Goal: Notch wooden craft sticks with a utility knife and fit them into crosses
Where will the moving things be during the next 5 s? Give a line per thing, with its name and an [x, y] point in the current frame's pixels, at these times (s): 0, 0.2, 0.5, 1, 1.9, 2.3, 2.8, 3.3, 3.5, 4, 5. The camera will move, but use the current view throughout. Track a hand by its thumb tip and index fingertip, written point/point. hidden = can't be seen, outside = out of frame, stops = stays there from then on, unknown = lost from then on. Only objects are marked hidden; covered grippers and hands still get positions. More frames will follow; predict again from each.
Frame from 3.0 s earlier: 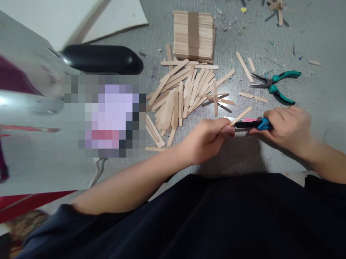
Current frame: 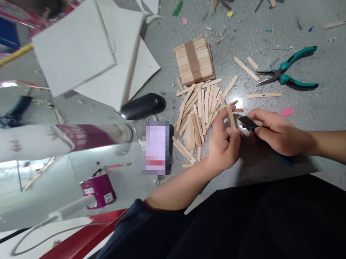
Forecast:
blue and black utility knife: [261, 134] [260, 132] [262, 137] [264, 137] [265, 138] [265, 139] [265, 139] [265, 135] [265, 136] [262, 137] [257, 134]
wooden craft stick: [231, 120] [234, 120] [236, 120] [238, 121] [241, 122] [240, 122] [241, 122] [240, 127] [244, 129] [248, 136] [247, 136]
right hand: [250, 130]/[248, 132] [242, 125]/[251, 131] [242, 128]/[252, 132] [243, 129]/[249, 132] [245, 128]/[254, 133] [246, 131]/[252, 133] [244, 132]/[250, 133] [251, 133]/[256, 139] [251, 136]/[257, 139] [254, 140]/[264, 141] [259, 135]/[262, 139]

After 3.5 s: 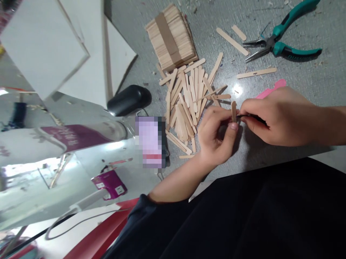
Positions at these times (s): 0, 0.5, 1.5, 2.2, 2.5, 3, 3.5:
blue and black utility knife: [258, 120] [257, 122] [253, 119] [253, 119] [253, 115] [253, 119] [253, 120]
wooden craft stick: [234, 114] [240, 123] [241, 122] [241, 122] [240, 121] [238, 122] [237, 123]
left hand: [238, 126]/[239, 118] [240, 120]/[237, 123] [237, 121]/[239, 126] [237, 121]/[238, 125] [234, 119]/[236, 124] [233, 119]/[233, 127] [234, 120]/[233, 128]
right hand: [243, 122]/[250, 124] [249, 126]/[259, 126] [254, 121]/[258, 125] [256, 119]/[265, 124] [249, 114]/[253, 114] [248, 120]/[254, 122] [248, 120]/[255, 123]

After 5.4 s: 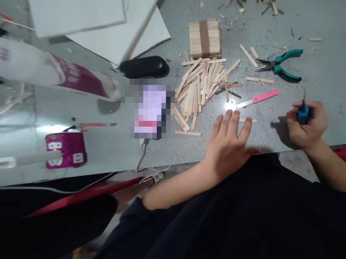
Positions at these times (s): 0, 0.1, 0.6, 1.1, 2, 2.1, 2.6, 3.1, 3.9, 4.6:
blue and black utility knife: hidden [299, 115] [279, 121] [270, 120] [271, 120] [271, 120] [272, 120] [272, 120] [267, 126] [265, 126]
wooden craft stick: [242, 120] [242, 120] [245, 125] [246, 126] [246, 125] [246, 125] [247, 125] [248, 125] [248, 129] [246, 131]
left hand: [258, 144]/[248, 118] [261, 153]/[253, 121] [242, 145]/[248, 129] [238, 144]/[245, 128] [241, 140]/[247, 128] [241, 139]/[247, 128] [241, 141]/[250, 127] [240, 142]/[250, 127] [241, 142]/[247, 138] [240, 136]/[243, 135]

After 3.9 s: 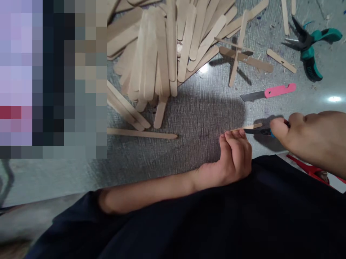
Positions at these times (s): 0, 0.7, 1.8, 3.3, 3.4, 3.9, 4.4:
blue and black utility knife: [270, 132] [267, 132] [267, 126] [307, 125] [287, 133] [266, 138] [264, 140]
wooden craft stick: [245, 129] [243, 131] [246, 130] [242, 137] stops
left hand: [236, 146]/[241, 138] [236, 138]/[238, 135] [251, 157]/[244, 144] [255, 153]/[238, 130] [251, 163]/[241, 136] [229, 147]/[242, 140] [231, 146]/[239, 144]
right hand: [301, 125]/[289, 130] [299, 124]/[285, 130] [288, 118]/[274, 121] [303, 135]/[301, 116] [282, 139]/[280, 128] [267, 145]/[268, 137] [269, 144]/[267, 138]

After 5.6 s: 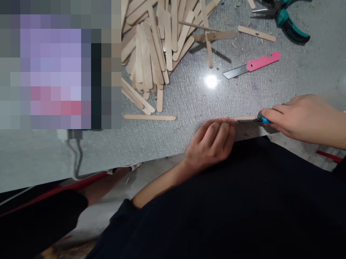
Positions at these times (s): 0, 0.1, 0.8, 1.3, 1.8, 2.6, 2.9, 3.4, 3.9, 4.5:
right hand: [272, 119]/[270, 119] [273, 119]/[269, 119] [279, 116]/[256, 111] [280, 116]/[254, 112] [276, 119]/[255, 111] [267, 125]/[255, 113] [269, 124]/[255, 112] [274, 121]/[259, 114] [281, 125]/[263, 119] [273, 131]/[260, 117]

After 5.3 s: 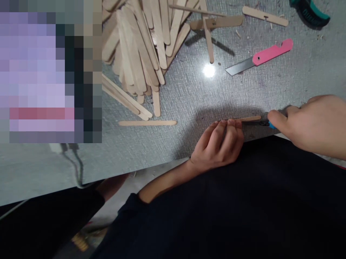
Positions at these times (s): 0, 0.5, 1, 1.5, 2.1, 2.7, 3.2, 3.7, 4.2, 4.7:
blue and black utility knife: [270, 124] [269, 128] [268, 127] [270, 125] [272, 111] [268, 68] [260, 102] [261, 107] [258, 106] hidden
wooden craft stick: [243, 119] [241, 121] [242, 122] [241, 119] [244, 112] [243, 46] [241, 78] [246, 92] [251, 97] [259, 107]
left hand: [230, 130]/[244, 128] [231, 127]/[238, 129] [233, 127]/[236, 138] [239, 123]/[228, 136] [248, 142]/[235, 116] [258, 48]/[219, 93] [249, 72]/[223, 109] [248, 101]/[237, 130] [255, 108]/[242, 128] [262, 115]/[252, 136]
right hand: [276, 132]/[266, 120] [296, 132]/[268, 121] [298, 125]/[285, 124] [303, 129]/[297, 123] [311, 95]/[285, 108] [282, 56]/[277, 58] [250, 117]/[256, 113] [252, 116]/[243, 120] [249, 114]/[241, 119] [256, 115]/[246, 120]

